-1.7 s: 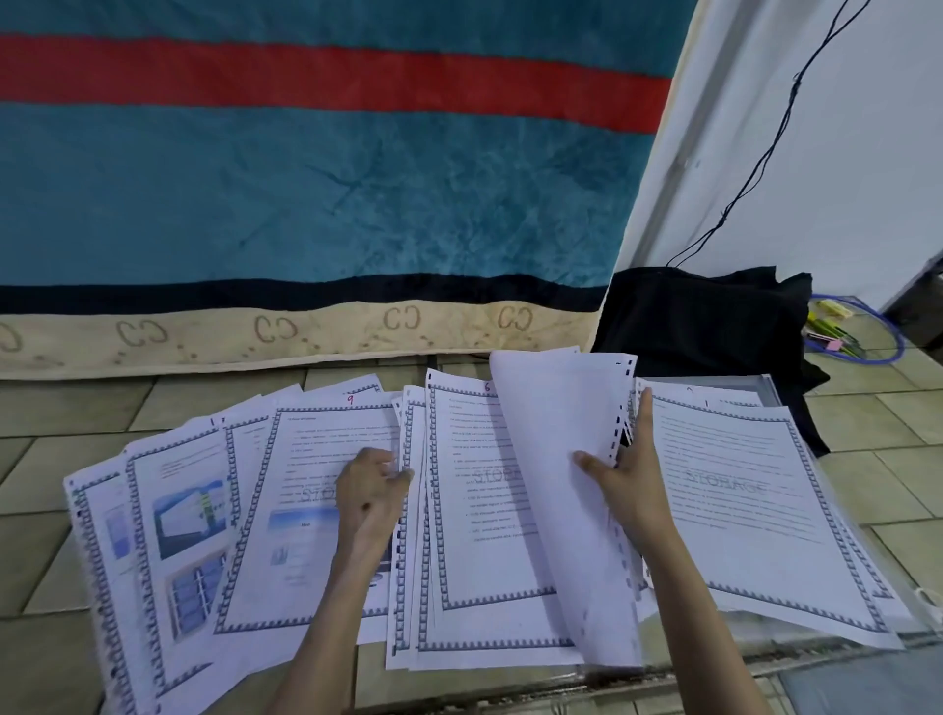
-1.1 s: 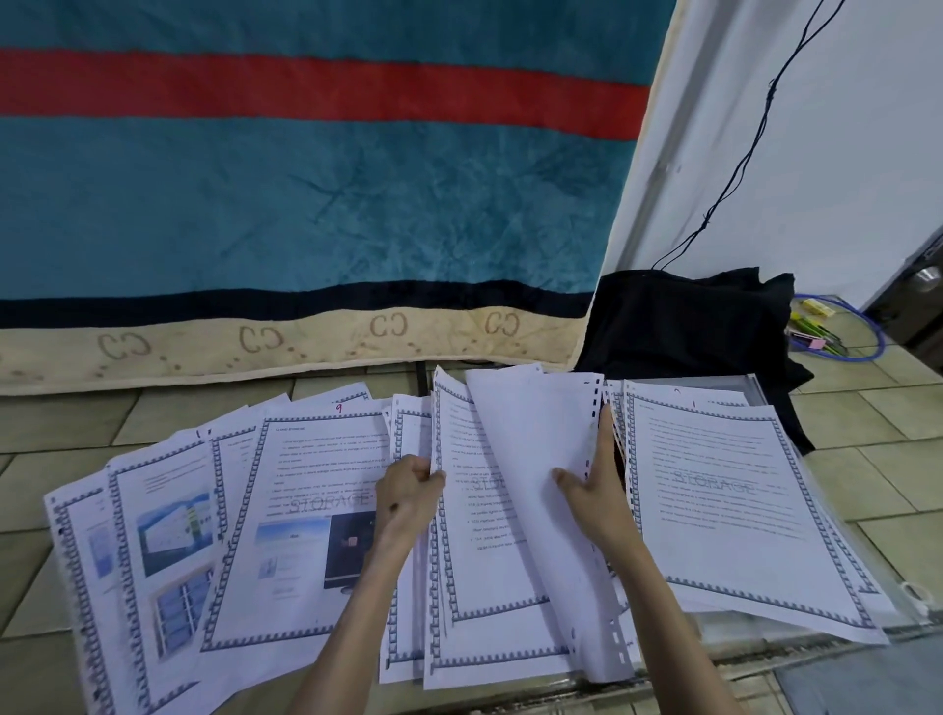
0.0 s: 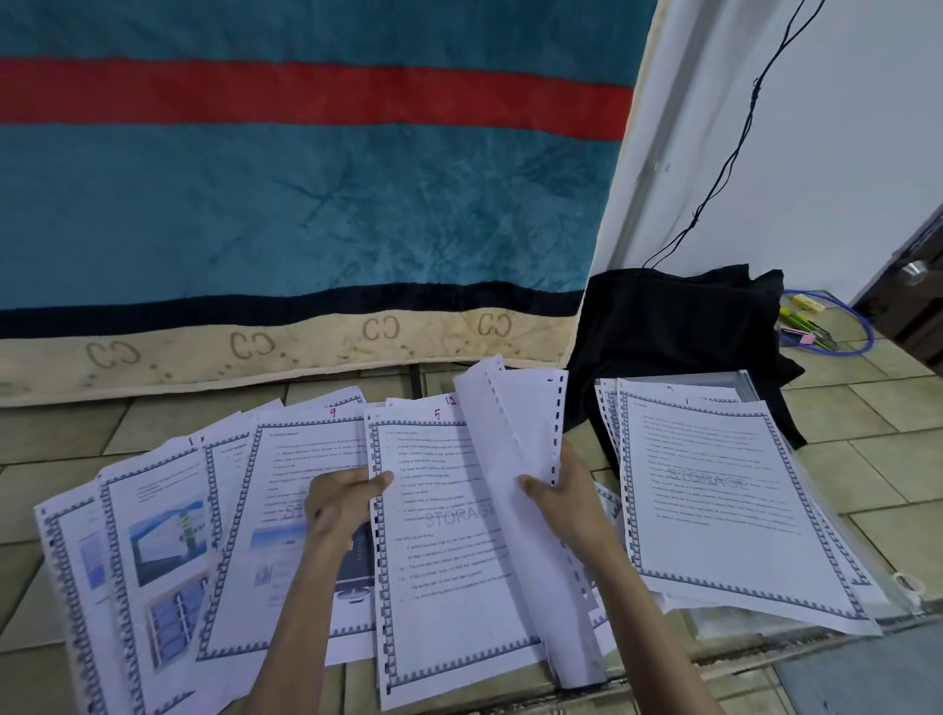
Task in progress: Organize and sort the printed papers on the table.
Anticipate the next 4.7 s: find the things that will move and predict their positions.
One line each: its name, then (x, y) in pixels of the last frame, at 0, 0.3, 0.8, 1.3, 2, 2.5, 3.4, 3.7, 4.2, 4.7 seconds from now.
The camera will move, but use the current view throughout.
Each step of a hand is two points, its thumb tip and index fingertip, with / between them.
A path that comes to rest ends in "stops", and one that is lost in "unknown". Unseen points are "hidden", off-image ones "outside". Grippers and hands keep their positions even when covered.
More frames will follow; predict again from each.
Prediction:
set of printed text pages topped by page 1: (722, 498) (722, 498) (722, 498) (722, 498) (722, 498) (713, 494) (651, 478) (624, 446) (642, 450) (643, 449)
printed text page numbered 5: (454, 545) (461, 545) (412, 460) (420, 420) (510, 530) (553, 563) stops
page 14 with storage device pictures: hidden hidden (521, 549) (601, 572) stops
bunch of bordered text pages: (508, 501) (535, 502) (416, 534) hidden hidden hidden hidden hidden hidden hidden
left hand: (397, 479)/(386, 475) (391, 475)/(383, 471) (332, 354)/(332, 349) (261, 312)/(272, 322) (390, 458)/(369, 454) (617, 474)/(622, 487) (531, 426)/(521, 402) (497, 430)/(483, 407) (496, 412)/(449, 351) (515, 411)/(522, 405)
right hand: (523, 476)/(534, 431) (570, 466)/(569, 426) (457, 513)/(469, 520) (496, 497)/(502, 530) (582, 452)/(583, 440) (756, 489)/(784, 506) (722, 459)/(693, 445) (701, 444)/(677, 434) (688, 457)/(673, 441) (685, 448)/(666, 445)

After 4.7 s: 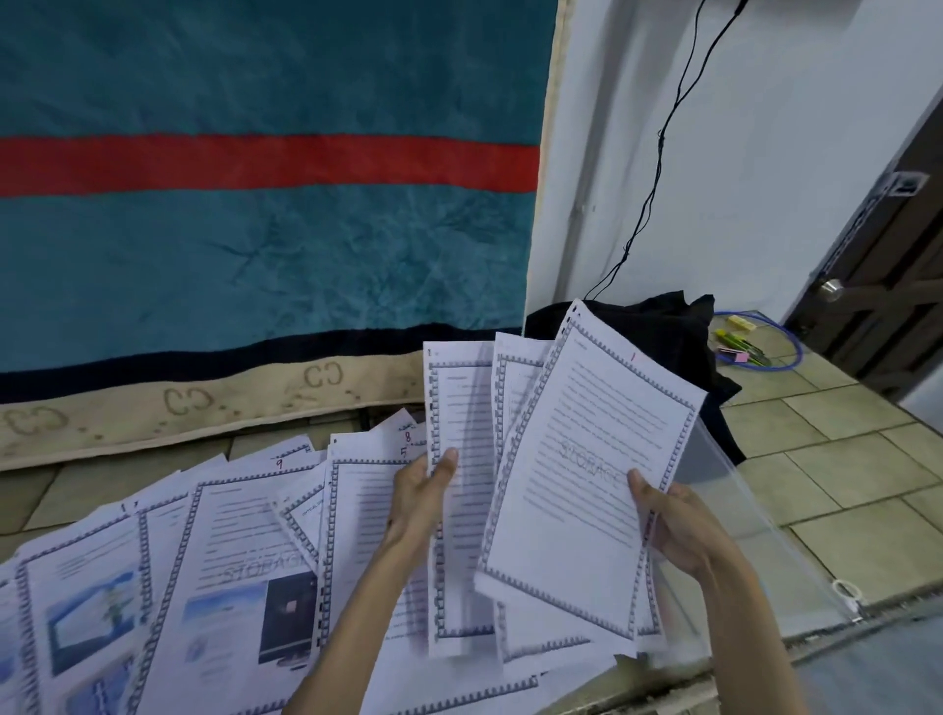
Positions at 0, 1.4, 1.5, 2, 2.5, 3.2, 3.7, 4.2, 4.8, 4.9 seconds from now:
set of printed text pages topped by page 1: (578, 479) (637, 503) stops
printed text page numbered 5: (405, 612) (406, 594) (402, 607) (460, 561) (475, 562) (481, 546) (468, 575) (442, 561) stops
page 9 with blue and black pictures: (236, 597) (236, 597) (236, 597) (236, 597) (236, 597) (236, 597) (236, 597) (251, 586) (298, 564) (291, 564)
page 15 with two blue pictures: (88, 627) (88, 627) (88, 627) (88, 627) (88, 627) (88, 627) (88, 627) (88, 627) (57, 678) (64, 660)
bunch of bordered text pages: hidden hidden hidden (381, 579) (378, 577) (375, 580) (427, 548) (296, 591) stops
left hand: (456, 449)/(463, 443) (293, 473)/(319, 488) (315, 463)/(349, 471) (338, 520)/(319, 517) (332, 512)/(334, 522) (332, 522)/(322, 525) (335, 478)/(357, 483) (220, 517)/(233, 549) (89, 617)/(17, 638) (74, 602)/(53, 610)
right hand: (623, 473)/(609, 471) (346, 538)/(385, 462) (339, 558)/(393, 461) (454, 493)/(431, 465) (476, 480)/(453, 464) (477, 486)/(458, 482) (397, 511)/(405, 498) (294, 514)/(325, 457) (306, 524)/(285, 489) (298, 529)/(280, 495)

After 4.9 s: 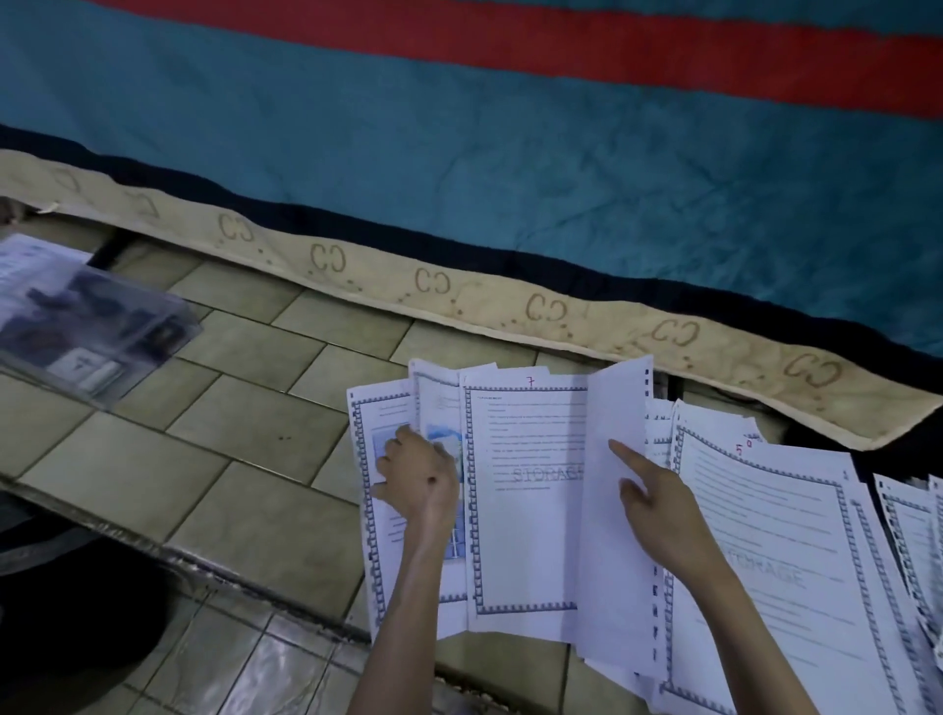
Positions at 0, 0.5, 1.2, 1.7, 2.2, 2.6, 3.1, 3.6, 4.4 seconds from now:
set of printed text pages topped by page 1: (918, 548) (918, 548) (918, 548) (918, 548) (918, 548) (918, 548) (918, 548) (918, 548) outside
printed text page numbered 5: (772, 578) (772, 578) (772, 578) (772, 578) (761, 591) (754, 562) (694, 418) (776, 361) (776, 384)
page 4 with hard drive picture: (376, 509) (448, 496) (504, 383) outside outside outside (846, 541) (793, 570) (772, 585)
page 9 with blue and black pictures: (619, 509) (587, 496) (541, 512) (612, 547) stops
printed text page numbered 7: (528, 501) (575, 503) hidden hidden hidden hidden hidden hidden hidden
page 15 with two blue pictures: (442, 486) (565, 510) hidden hidden hidden hidden hidden hidden hidden
left hand: (434, 440)/(415, 436) (464, 421)/(437, 411) (454, 278)/(445, 273) (908, 269)/(918, 297) (721, 542)/(659, 480) (676, 488)/(664, 498) (687, 445)/(698, 431) (691, 460)/(688, 435) (703, 468)/(681, 438)
right hand: (626, 477)/(609, 435) (577, 472)/(581, 462) (542, 501)/(529, 473) (914, 469)/(901, 459) outside outside (879, 571)/(860, 553) (916, 578)/(914, 554) outside

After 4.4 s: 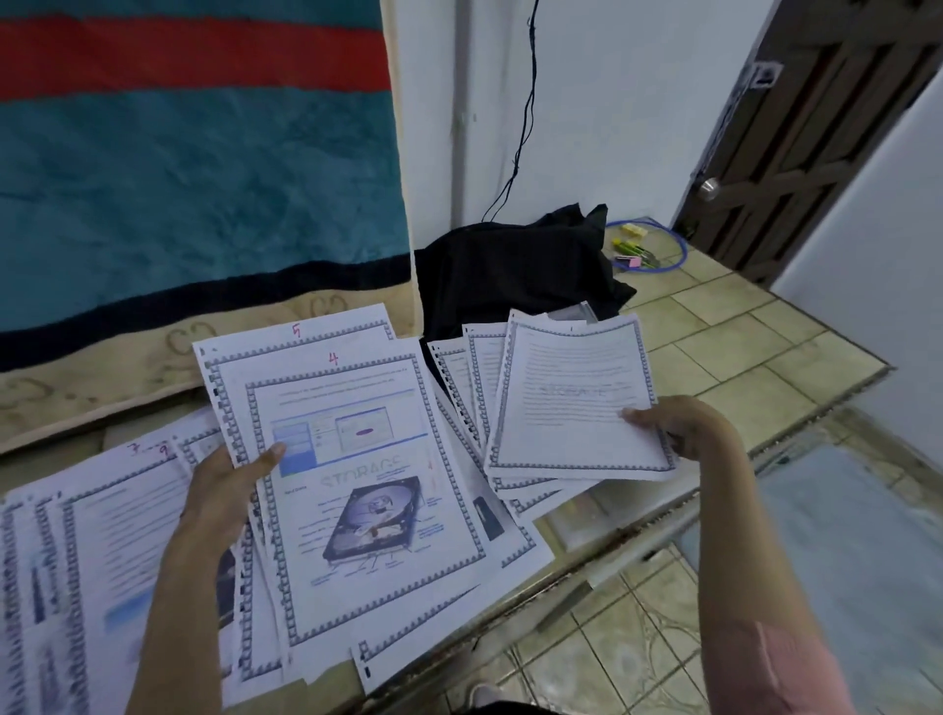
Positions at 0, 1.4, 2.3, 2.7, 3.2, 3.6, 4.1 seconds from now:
set of printed text pages topped by page 1: (572, 401) (363, 483) (271, 407) (284, 409) (276, 401) (288, 408) (271, 408)
printed text page numbered 5: (287, 339) (226, 297) hidden hidden hidden hidden hidden
left hand: (281, 441)/(267, 423) (257, 447)/(241, 415) (114, 419)/(99, 405) (207, 460)/(170, 439) (210, 464)/(180, 460) (229, 485)/(192, 486) (89, 380)/(85, 363)
right hand: (616, 413)/(636, 427) (394, 456)/(398, 395) (289, 398)/(295, 358) (299, 434)/(307, 389) (301, 443)/(308, 414) (304, 464)/(312, 430) (291, 361)/(281, 338)

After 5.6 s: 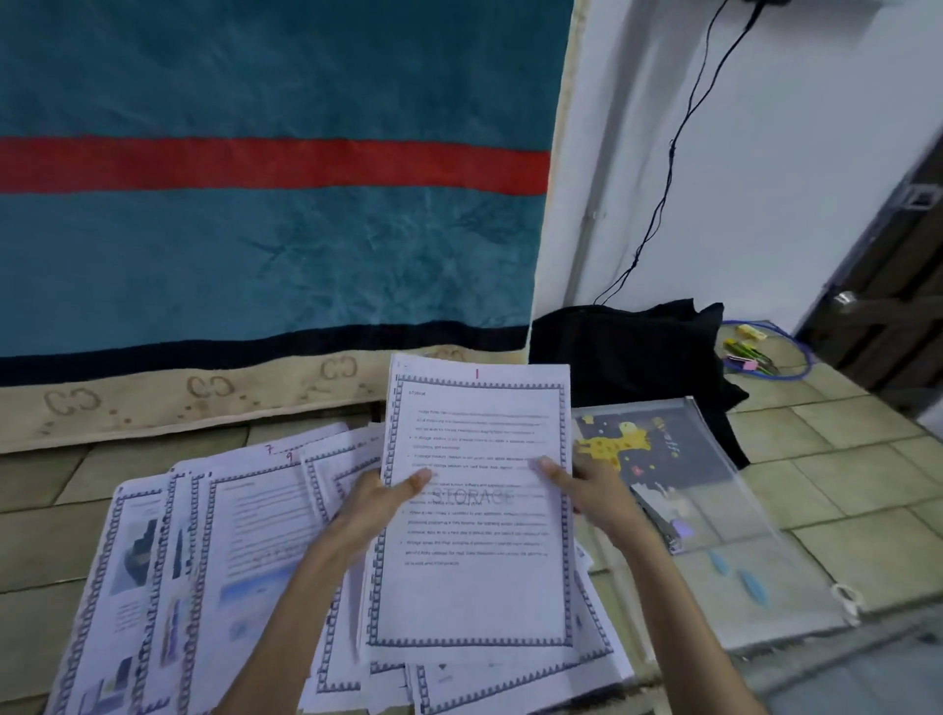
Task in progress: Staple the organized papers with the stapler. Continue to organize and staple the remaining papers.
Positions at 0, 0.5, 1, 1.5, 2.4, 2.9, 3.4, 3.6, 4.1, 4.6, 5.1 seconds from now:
set of printed text pages topped by page 1: (471, 509) (477, 520) (495, 531) (508, 531) (519, 550) (486, 549) (349, 530) (399, 460) (671, 517) (662, 528) (670, 498)
metal stapler: (659, 517) (649, 489) (497, 341) (484, 340) (467, 355) (485, 346) (481, 484) (487, 490) (503, 504) (503, 504) (491, 495)
left hand: (435, 469)/(433, 461) (448, 480)/(445, 471) (450, 483)/(454, 472) (453, 484)/(450, 478) (474, 494)/(472, 484) (438, 504)/(440, 498) (308, 489)/(309, 468) (346, 422)/(352, 402) (628, 490)/(597, 425) (653, 511)/(619, 474) (440, 486)/(414, 455)
right hand: (533, 459)/(544, 483) (632, 459)/(647, 484) (506, 287)/(490, 354) (502, 274)/(481, 342) (466, 283)/(461, 359) (515, 274)/(483, 329) (460, 486)/(482, 514) (483, 417)/(496, 400) (749, 477)/(726, 445) (682, 489)/(705, 465) (479, 508)/(485, 481)

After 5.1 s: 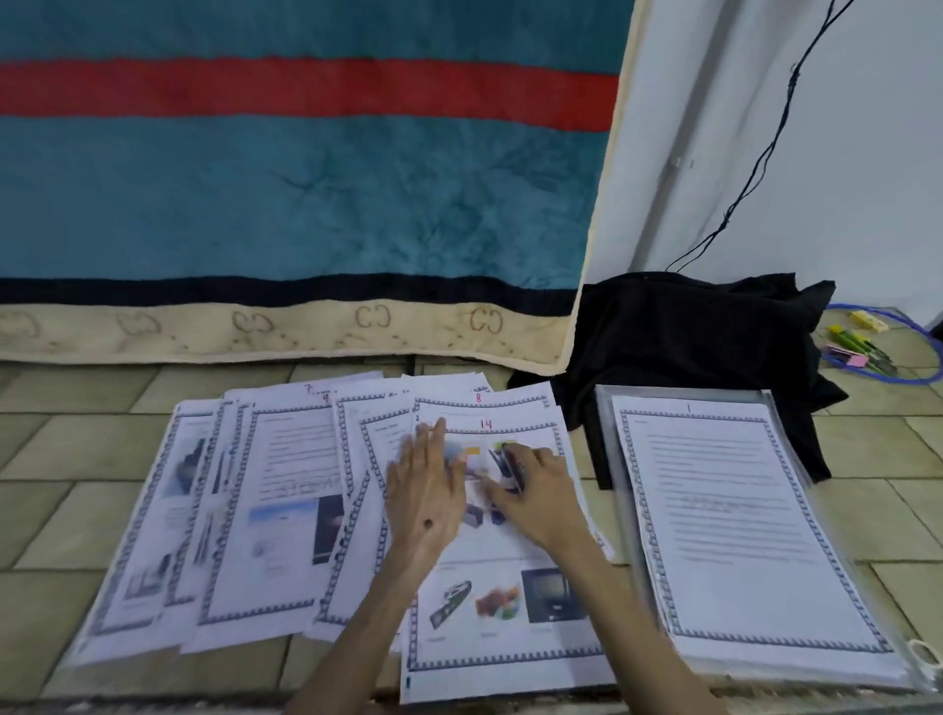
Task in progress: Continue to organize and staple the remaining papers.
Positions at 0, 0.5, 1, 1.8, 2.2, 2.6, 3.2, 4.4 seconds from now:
page 14 with storage device pictures: (501, 557) (502, 543) (476, 532) (481, 534) (458, 533) stops
page 9 with blue and black pictures: (280, 513) (280, 513) (280, 513) (280, 513) (279, 504) (293, 500) (319, 473) (316, 466)
printed text page numbered 7: hidden (234, 461) (234, 461) (222, 461) (234, 477) (236, 494) (278, 480) (292, 470)
page 15 with two blue pictures: hidden (181, 521) (181, 521) (181, 521) (181, 521) (181, 521) (181, 521) (231, 487)
metal stapler: (508, 466) (558, 466) (608, 467) stops
left hand: (454, 449)/(434, 414) (451, 485)/(438, 442) (314, 462)/(313, 429) (242, 474)/(233, 447) (215, 467)/(214, 459) (236, 451)/(246, 446) (259, 434)/(279, 428) (259, 447)/(270, 437)
right hand: (491, 478)/(506, 450) (607, 479)/(617, 442) (542, 434)/(542, 391) (369, 469)/(386, 450) (270, 482)/(289, 444) (241, 480)/(288, 421) (296, 428)/(310, 424) (298, 434)/(292, 422)

